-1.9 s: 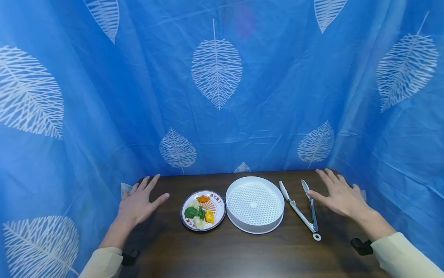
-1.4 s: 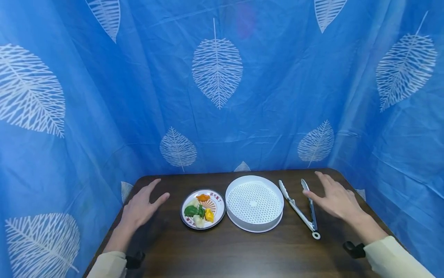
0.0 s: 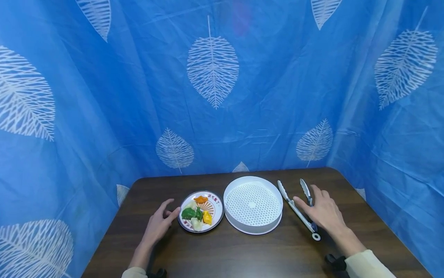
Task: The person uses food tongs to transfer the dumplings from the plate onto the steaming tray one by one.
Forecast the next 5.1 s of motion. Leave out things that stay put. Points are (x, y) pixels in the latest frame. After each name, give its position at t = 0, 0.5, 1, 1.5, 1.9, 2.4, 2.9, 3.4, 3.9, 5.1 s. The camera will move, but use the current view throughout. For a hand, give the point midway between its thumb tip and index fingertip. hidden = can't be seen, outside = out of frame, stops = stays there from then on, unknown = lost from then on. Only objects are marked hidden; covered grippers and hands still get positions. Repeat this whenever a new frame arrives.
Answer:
metal food tongs: (297, 212) (297, 212) (295, 210) (293, 206) (293, 206) (292, 205) (296, 204) (299, 202) (298, 199) (259, 204)
left hand: (177, 204) (180, 207) (180, 211) stops
right hand: (307, 193) (308, 197) (305, 199) (305, 203) (304, 206) (304, 206) (305, 206) (305, 204) (303, 201) (269, 201)

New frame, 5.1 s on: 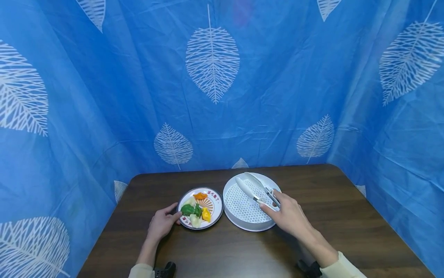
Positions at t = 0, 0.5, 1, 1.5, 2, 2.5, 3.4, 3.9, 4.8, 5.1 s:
metal food tongs: (259, 201) (242, 215) (230, 226) (226, 229) (227, 225) (230, 224) (250, 205) (261, 207) (261, 211) (260, 213)
yellow dumpling: (206, 215) (206, 215) (206, 215) (206, 215) (205, 215) (205, 214) (222, 191) (234, 196) (233, 202) (234, 201)
right hand: (269, 198) (249, 210) (236, 224) (231, 229) (232, 230) (236, 230) (254, 203) (265, 205) (264, 209) (265, 209)

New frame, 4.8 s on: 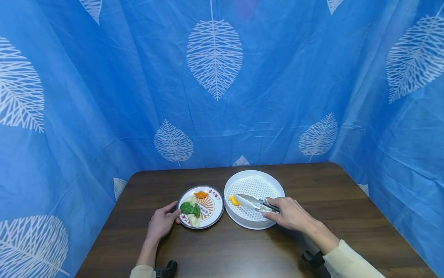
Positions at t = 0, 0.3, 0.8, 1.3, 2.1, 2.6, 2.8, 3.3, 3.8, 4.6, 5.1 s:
metal food tongs: (262, 210) (262, 212) (253, 211) (239, 214) (223, 224) (216, 226) (216, 226) (219, 225) (223, 223) (237, 218) (252, 208)
dark green dumpling: (196, 210) (196, 210) (196, 210) (196, 210) (196, 210) (196, 210) (196, 210) (197, 208) (197, 209) (208, 202) (222, 191)
right hand: (266, 208) (267, 208) (260, 205) (246, 210) (229, 224) (223, 228) (223, 230) (226, 229) (228, 228) (242, 218) (257, 206)

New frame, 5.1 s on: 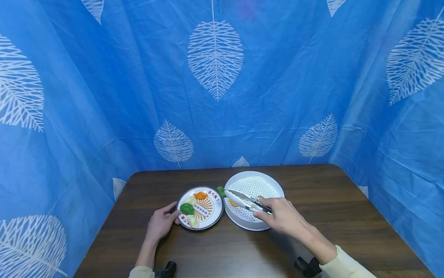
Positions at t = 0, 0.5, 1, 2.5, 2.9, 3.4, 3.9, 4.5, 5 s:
metal food tongs: (252, 209) (263, 207) (265, 207) (256, 212) (245, 219) (233, 226) (222, 233) (215, 238) (216, 237)
dark green dumpling: (221, 192) (235, 190) (239, 193) stops
right hand: (257, 207) (269, 206) (271, 207) (262, 207) (252, 213) (241, 221) (228, 228) (219, 237) (222, 240)

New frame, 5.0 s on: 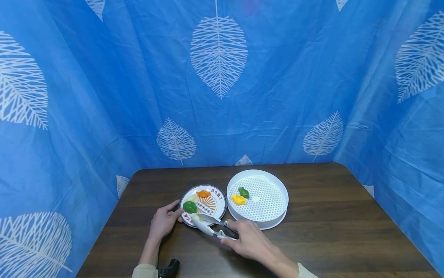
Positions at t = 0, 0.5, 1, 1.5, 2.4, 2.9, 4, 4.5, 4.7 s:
metal food tongs: (219, 236) (224, 233) (236, 227) (249, 219) (271, 218) (274, 219) (267, 218) (250, 221) (244, 222)
white dumpling: (196, 218) (200, 215) (211, 207) (225, 197) (247, 198) (250, 201) (250, 205) stops
right hand: (225, 239) (230, 236) (241, 223) (255, 215) (278, 215) (281, 216) (275, 214) (257, 215) (252, 216)

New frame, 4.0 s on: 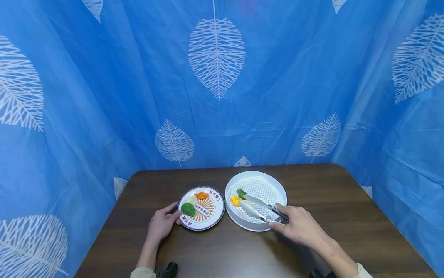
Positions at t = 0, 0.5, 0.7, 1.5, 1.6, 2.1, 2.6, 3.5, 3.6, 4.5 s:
metal food tongs: (266, 220) (249, 223) (243, 224) (221, 226) (219, 226) (212, 224) (208, 223) (211, 221) (212, 221) (204, 224)
right hand: (274, 216) (256, 217) (251, 218) (227, 223) (225, 223) (220, 227) (214, 223) (216, 226) (217, 227) (212, 222)

